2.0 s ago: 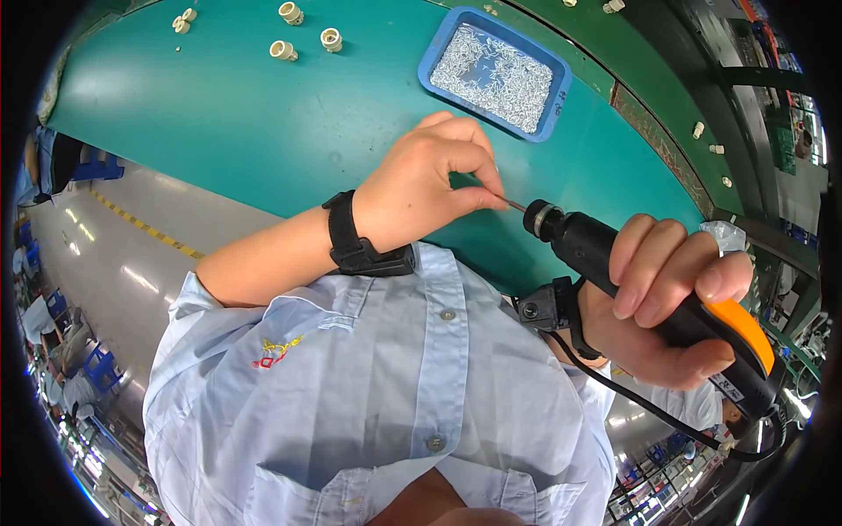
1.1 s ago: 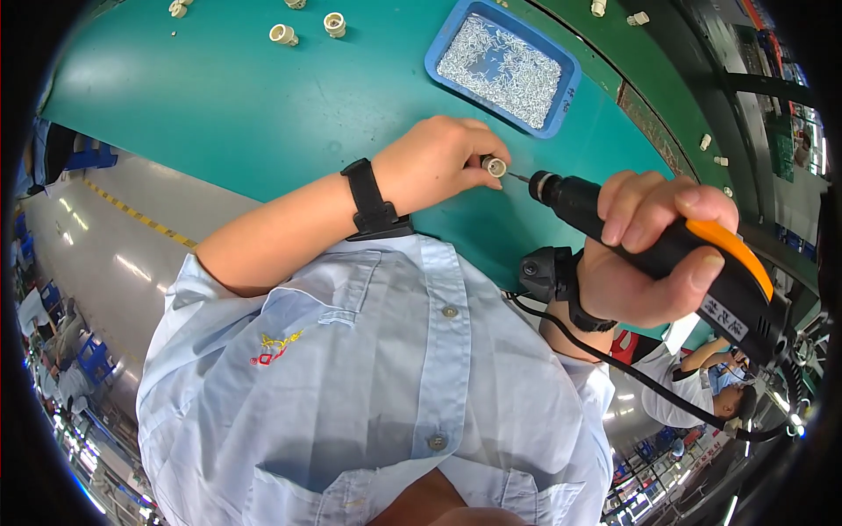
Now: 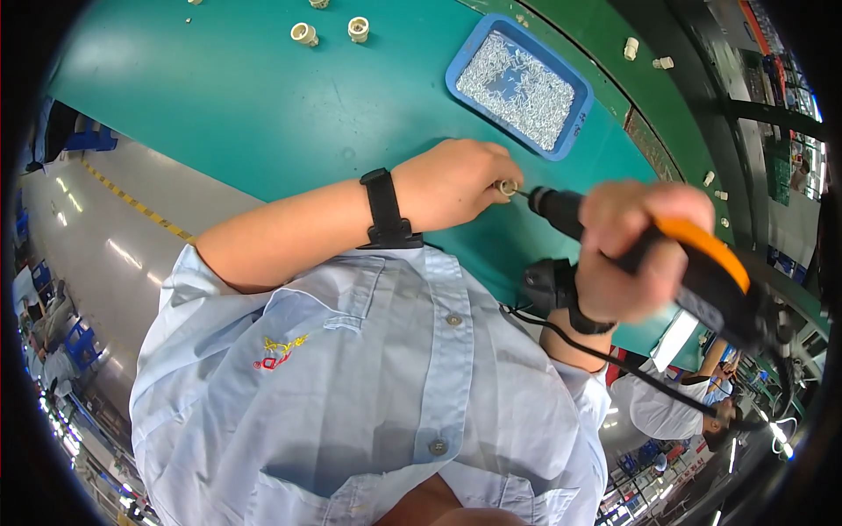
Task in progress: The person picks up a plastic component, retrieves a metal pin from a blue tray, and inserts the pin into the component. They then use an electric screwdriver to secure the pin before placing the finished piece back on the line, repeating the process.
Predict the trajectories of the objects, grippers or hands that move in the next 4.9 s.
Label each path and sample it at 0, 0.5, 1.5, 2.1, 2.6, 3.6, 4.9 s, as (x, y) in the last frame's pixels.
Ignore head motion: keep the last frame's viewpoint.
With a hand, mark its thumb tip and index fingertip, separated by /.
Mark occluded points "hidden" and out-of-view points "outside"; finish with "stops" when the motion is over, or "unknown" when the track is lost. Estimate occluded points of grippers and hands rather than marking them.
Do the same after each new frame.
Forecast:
black and orange electric screwdriver: (664, 255) (668, 310) hidden (679, 316) (683, 330) (663, 298) (655, 249)
left hand: (503, 200)/(515, 184) (528, 121)/(529, 109) (540, 94)/(539, 87) (532, 102)/(531, 96) (525, 172)/(530, 162) (498, 203)/(509, 183) (497, 197)/(510, 180)
right hand: (684, 264)/(665, 212) (701, 340)/(698, 286) unknown

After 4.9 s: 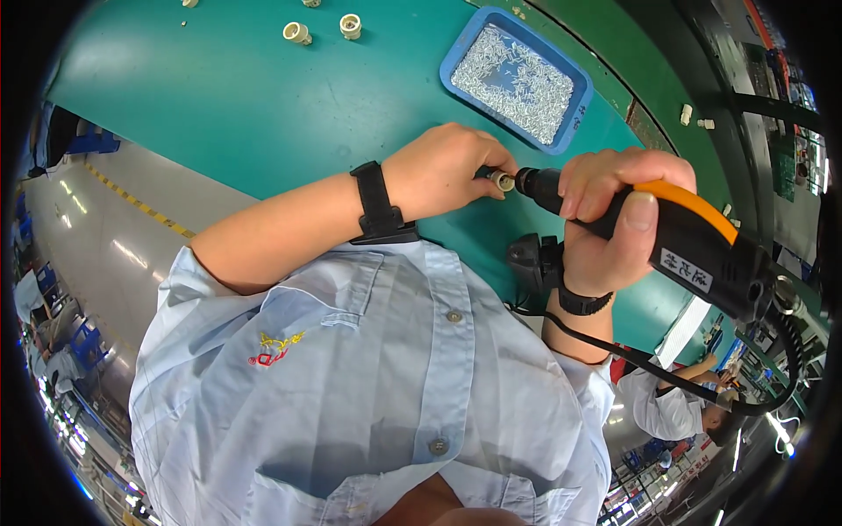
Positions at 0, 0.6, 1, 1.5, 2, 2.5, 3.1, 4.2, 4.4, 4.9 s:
black and orange electric screwdriver: (654, 230) (682, 321) (674, 318) (679, 305) (676, 310) (680, 303) (664, 322) (639, 266) (637, 260) (666, 304)
cream plastic component: (503, 181) (563, 69) (592, 8) stops
cream plastic component: outside outside (473, 17) (491, 203) (485, 194) (485, 194) hidden (505, 193) stops
left hand: (495, 192)/(508, 175) outside outside (477, 205)/(493, 195) (513, 108)/(511, 97) (522, 83)/(526, 81) (513, 214)/(511, 199) (501, 206)/(512, 191) (501, 207)/(511, 192) (505, 202)/(520, 184)
right hand: (645, 211)/(640, 171) (701, 346)/(702, 304) (691, 332)/(690, 292) (702, 328)/(703, 276) (705, 336)/(703, 289) (713, 342)/(716, 275) (712, 402)/(722, 322) (653, 272)/(636, 209) (645, 259)/(628, 210) (705, 360)/(705, 281)

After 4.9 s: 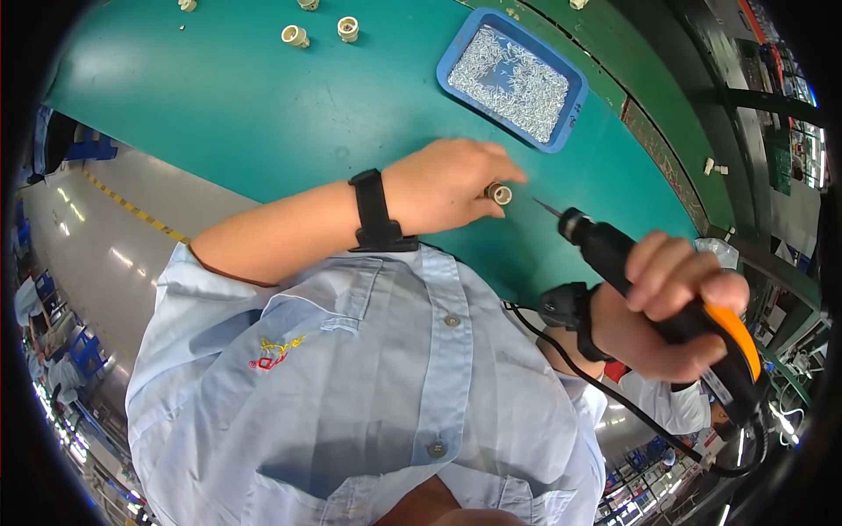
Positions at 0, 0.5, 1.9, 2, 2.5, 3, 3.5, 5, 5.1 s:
black and orange electric screwdriver: (667, 301) (669, 313) (650, 324) (649, 325) (650, 307) (649, 269) (643, 256) (658, 328) (657, 319)
cream plastic component: (500, 195) (497, 193) (497, 193) (497, 193) (497, 193) (498, 191) (499, 194) hidden outside
small metal pin: hidden hidden (518, 213) (517, 214) (533, 225) (525, 205) hidden hidden hidden
left hand: (501, 203)/(516, 184) (524, 109)/(521, 99) (508, 219)/(512, 209) (506, 220)/(511, 210) (509, 209)/(518, 189) (490, 202)/(509, 185) (489, 203)/(506, 187) outside outside
right hand: (708, 357)/(706, 277) (703, 360)/(705, 295) (694, 401)/(701, 324) (693, 401)/(699, 324) (687, 372)/(690, 279) (664, 271)/(653, 201) (655, 256)/(644, 193) (677, 342)/(676, 297) (674, 332)/(674, 288)

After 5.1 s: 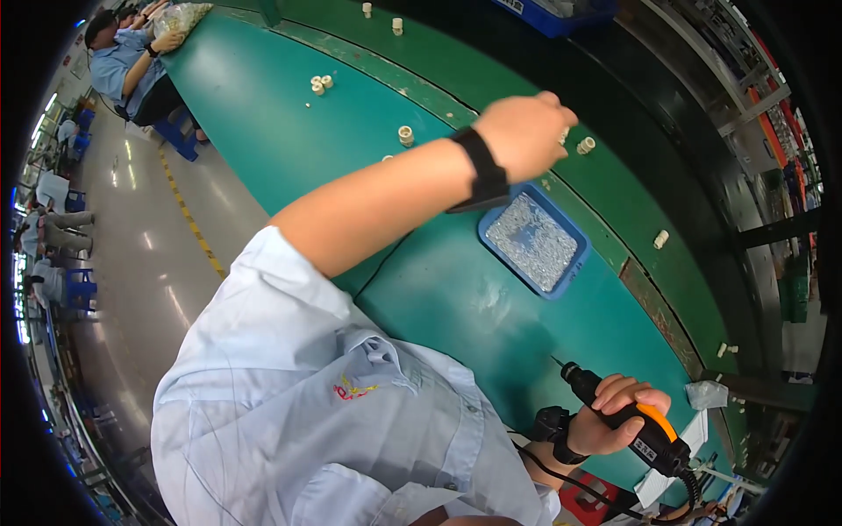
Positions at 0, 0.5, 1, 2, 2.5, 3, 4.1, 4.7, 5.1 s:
black and orange electric screwdriver: (626, 418) (615, 412) (612, 409) (630, 413) (631, 412) (638, 393) (635, 383) (617, 395) (616, 381)
cream plastic component: (397, 25) (401, 36) (394, 38) (506, 305) stops
left hand: (550, 138)/(554, 115) (400, 33)/(396, 20) (393, 34)/(396, 30) (497, 321)/(520, 298) (541, 266)/(545, 260) (553, 246)/(560, 240) (533, 326)/(538, 319) (514, 333)/(515, 327) (516, 330)/(518, 322)
right hand: (641, 425)/(643, 395) (619, 410)/(622, 387) (596, 375)/(612, 371) (610, 384)/(627, 373) (634, 408)/(638, 384) (650, 394)/(656, 362) (696, 410)/(696, 359) (655, 446)/(666, 369) (654, 441)/(664, 369)

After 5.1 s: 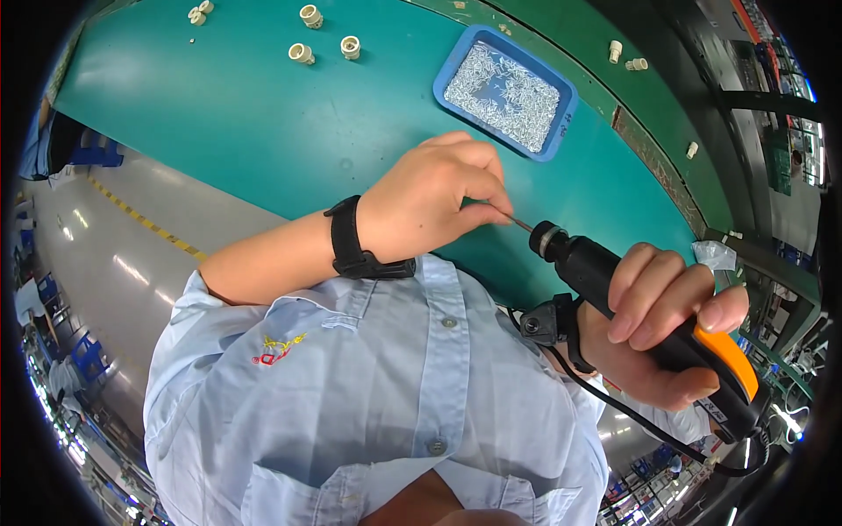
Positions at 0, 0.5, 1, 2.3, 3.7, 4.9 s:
black and orange electric screwdriver: (654, 320) (645, 275) (614, 232) (650, 278) (631, 280) (610, 199)
small metal pin: (509, 217) (498, 200) (470, 175) hidden hidden hidden
left hand: (498, 222)/(499, 211) (487, 197)/(499, 174) (480, 197)/(488, 179) (511, 120)/(512, 111) (487, 202)/(487, 187) (472, 187)/(484, 169)
right hand: (698, 409)/(717, 314) (702, 341)/(691, 233) (632, 237)/(619, 164) (701, 336)/(702, 252) (682, 357)/(674, 243) (622, 204)/(597, 153)

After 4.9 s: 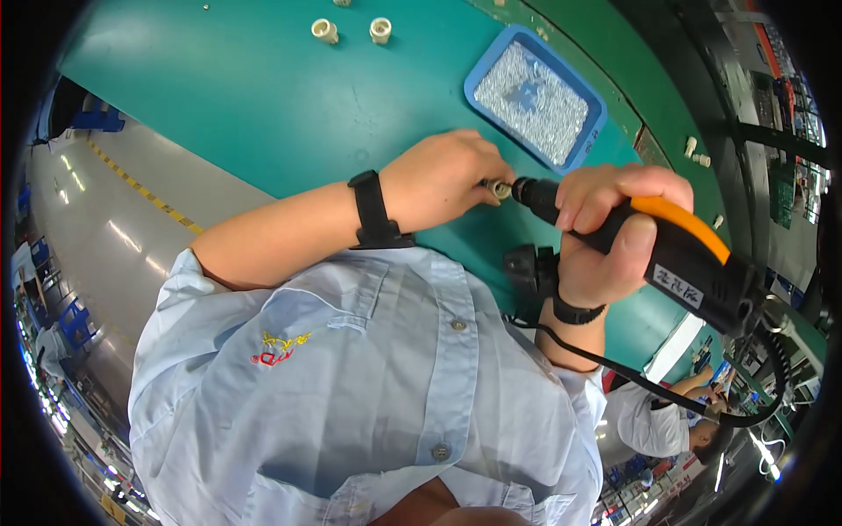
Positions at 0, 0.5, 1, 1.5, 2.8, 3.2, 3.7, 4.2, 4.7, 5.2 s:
black and orange electric screwdriver: (647, 242) (670, 333) (667, 319) (669, 327) (667, 334) (670, 338) (671, 338) (674, 335) (667, 345) (659, 338)
cream plastic component: (499, 188) (560, 138) (641, 72) stops
cream plastic component: (380, 30) (380, 30) (389, 46) hidden (497, 225) (497, 223) (497, 223) (497, 223) (497, 223) hidden
left hand: (492, 197)/(506, 181) (566, 23)/outside (389, 52)/(397, 35) (482, 215)/(502, 204) (491, 236)/(511, 214) (542, 143)/(546, 131) (560, 109)/(561, 101) (546, 113)/(551, 105) (524, 216)/(533, 210) (524, 238)/(529, 223)
right hand: (661, 250)/(640, 192) (700, 372)/(706, 317) (700, 354)/(698, 302) (697, 370)/(701, 314) (694, 375)/(709, 313) (693, 377)/(706, 319) (702, 374)/(707, 321) (704, 366)/(709, 308) (705, 422)/(724, 355) (693, 404)/(706, 323)

